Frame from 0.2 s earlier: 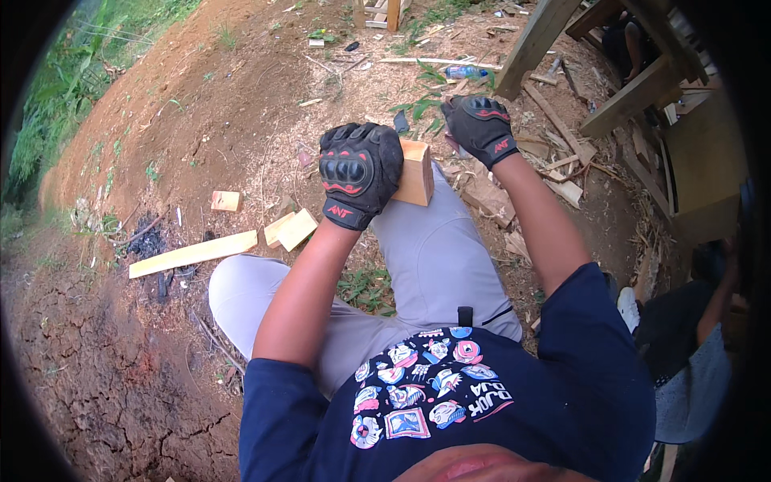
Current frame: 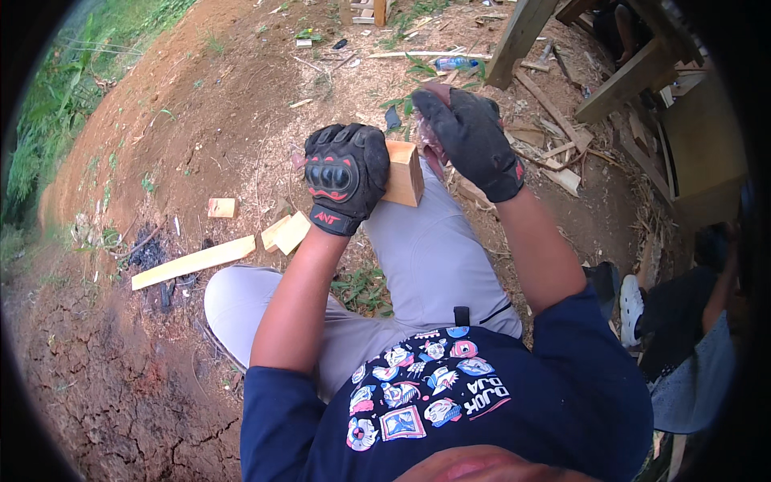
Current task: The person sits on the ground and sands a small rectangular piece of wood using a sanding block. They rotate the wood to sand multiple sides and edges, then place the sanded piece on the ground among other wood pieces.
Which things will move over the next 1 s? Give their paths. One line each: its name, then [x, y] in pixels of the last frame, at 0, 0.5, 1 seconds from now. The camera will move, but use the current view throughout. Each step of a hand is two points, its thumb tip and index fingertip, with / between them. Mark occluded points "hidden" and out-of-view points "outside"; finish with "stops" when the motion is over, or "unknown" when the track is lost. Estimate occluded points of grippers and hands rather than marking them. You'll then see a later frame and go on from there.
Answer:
small rectangular wood block: [398, 172] [294, 173] [272, 176]
piece of sandpaper: [430, 135] [495, 251] [509, 235]
left hand: [379, 141]/[376, 142] [266, 146]/[284, 141] [266, 147]/[274, 144]
right hand: [421, 102]/[417, 117] [496, 233]/[499, 232] [550, 202]/[555, 209]

